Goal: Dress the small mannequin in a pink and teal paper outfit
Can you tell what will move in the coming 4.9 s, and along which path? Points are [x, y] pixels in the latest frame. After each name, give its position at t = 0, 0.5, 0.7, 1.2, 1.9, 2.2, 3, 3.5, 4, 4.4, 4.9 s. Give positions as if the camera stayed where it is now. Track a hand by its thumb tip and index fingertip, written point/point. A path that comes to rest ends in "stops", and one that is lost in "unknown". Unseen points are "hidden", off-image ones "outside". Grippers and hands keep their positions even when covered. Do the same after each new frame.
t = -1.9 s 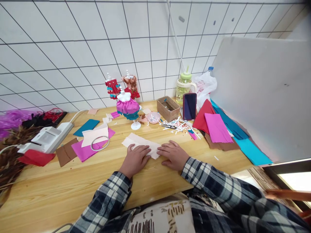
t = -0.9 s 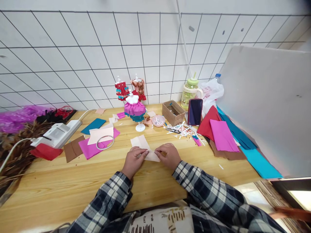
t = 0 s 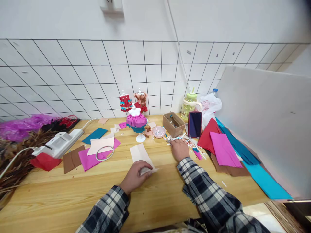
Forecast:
pale pink paper strip: [142, 157] [142, 155] [142, 155] [142, 155] [146, 156] [145, 155] [146, 153] [147, 152] [134, 146] [118, 144] [104, 145]
black thread snips: [171, 143] [168, 154] [166, 156] [173, 152] [178, 140] [172, 169] [157, 163] [162, 157] [141, 183] [141, 178] [131, 173]
left hand: [151, 173]/[152, 169] [151, 168]/[150, 169] [149, 166]/[149, 168] [144, 166]/[148, 163] [149, 167]/[146, 165] [145, 163]/[142, 156] [149, 167]/[145, 155] [142, 169]/[145, 154] [129, 150]/[129, 148] [109, 149]/[112, 146] [92, 152]/[96, 145]
right hand: [172, 144]/[171, 144] [174, 144]/[172, 142] [169, 150]/[168, 147] [172, 149]/[172, 148] [179, 140]/[177, 139] [170, 159]/[167, 164] [150, 166]/[151, 166] [157, 157]/[156, 158] [143, 177]/[135, 170] [145, 173]/[136, 166] [135, 168]/[126, 161]

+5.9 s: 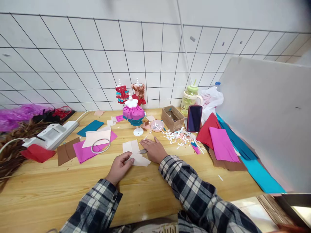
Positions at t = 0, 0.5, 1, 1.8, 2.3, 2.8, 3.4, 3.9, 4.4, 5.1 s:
black thread snips: [143, 152] [156, 146] [148, 155] [150, 156] [147, 158] [145, 159] [145, 159] [145, 159] stops
left hand: [135, 160]/[136, 160] [140, 158]/[140, 158] [142, 158]/[142, 157] [143, 160]/[143, 159] [143, 159]/[143, 159] [143, 159]/[142, 159] [142, 160]/[142, 160] [142, 161]/[143, 160] [140, 159]/[139, 158] [141, 157]/[139, 157]
right hand: [149, 149]/[142, 142] [154, 149]/[155, 144] [149, 156]/[149, 156] [148, 158]/[148, 157] [147, 159]/[147, 158] [145, 160]/[146, 159] [145, 160]/[145, 160] [145, 160]/[145, 160] stops

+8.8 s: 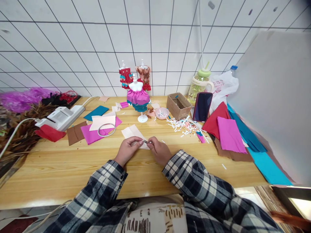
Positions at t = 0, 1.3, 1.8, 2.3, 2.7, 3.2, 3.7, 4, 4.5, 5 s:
pale pink paper strip: [135, 135] [134, 134] [133, 134] [137, 142] [121, 158] [110, 169] [115, 166] [114, 170] [117, 178] [108, 177]
black thread snips: [147, 142] [146, 142] [146, 140] [164, 132] [174, 133] stops
small mannequin in pink and teal skirt: [138, 98] [138, 98] [138, 98] [138, 98] [138, 98] [138, 98] [138, 102] [138, 114] [139, 122] [119, 134]
left hand: [144, 142]/[142, 142] [143, 141]/[142, 141] [143, 140]/[143, 141] [127, 131]/[128, 131] [105, 123]/[113, 124] [109, 139]/[110, 136] [113, 140]/[112, 136] [111, 138]/[111, 139] [105, 139]/[113, 138] [92, 142]/[108, 148]
right hand: [148, 144]/[148, 143] [149, 144]/[148, 144] [150, 142]/[149, 143] [164, 134]/[165, 132] [155, 144]/[151, 140] [148, 129]/[148, 119] [139, 119]/[139, 120] [141, 132]/[142, 133] [143, 138]/[145, 136] unknown

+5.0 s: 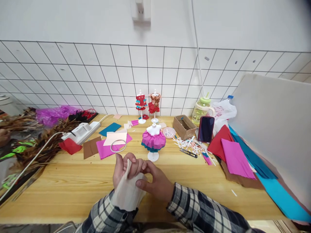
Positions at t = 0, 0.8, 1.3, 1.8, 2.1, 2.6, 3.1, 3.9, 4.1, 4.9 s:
pale pink paper strip: [129, 190] [150, 152] [151, 133] [152, 134] [154, 136] [155, 138] [155, 138] [159, 169] [158, 172] [158, 172]
left hand: [118, 156]/[130, 162] [137, 150]/[134, 136] [138, 130]/[139, 127] [141, 131]/[142, 130] [142, 132]/[143, 133] [144, 134]/[145, 132] [143, 131]/[143, 131] [140, 161]/[135, 165] [142, 167]/[137, 171] [144, 168]/[138, 170]

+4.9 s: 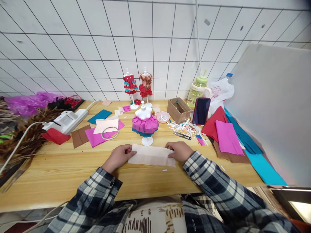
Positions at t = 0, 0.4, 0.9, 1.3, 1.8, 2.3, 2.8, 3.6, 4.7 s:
pale pink paper strip: [151, 155] [152, 154] [152, 156] [151, 157] [151, 156] [156, 157] [156, 157] [156, 157] [144, 160]
left hand: [137, 154]/[131, 156] [134, 152]/[132, 151] [130, 155]/[135, 155] [129, 155]/[137, 156] [141, 157]/[137, 157] [144, 161]/[155, 157] [144, 163]/[155, 157] [143, 180]/[155, 158] [125, 178]/[134, 159]
right hand: [169, 157]/[166, 149] [170, 153]/[169, 149] [172, 152]/[167, 151] [172, 155]/[166, 153] [171, 156]/[167, 154] [174, 155]/[168, 153] [167, 162]/[157, 149] [161, 167]/[161, 150] [155, 168]/[152, 152]

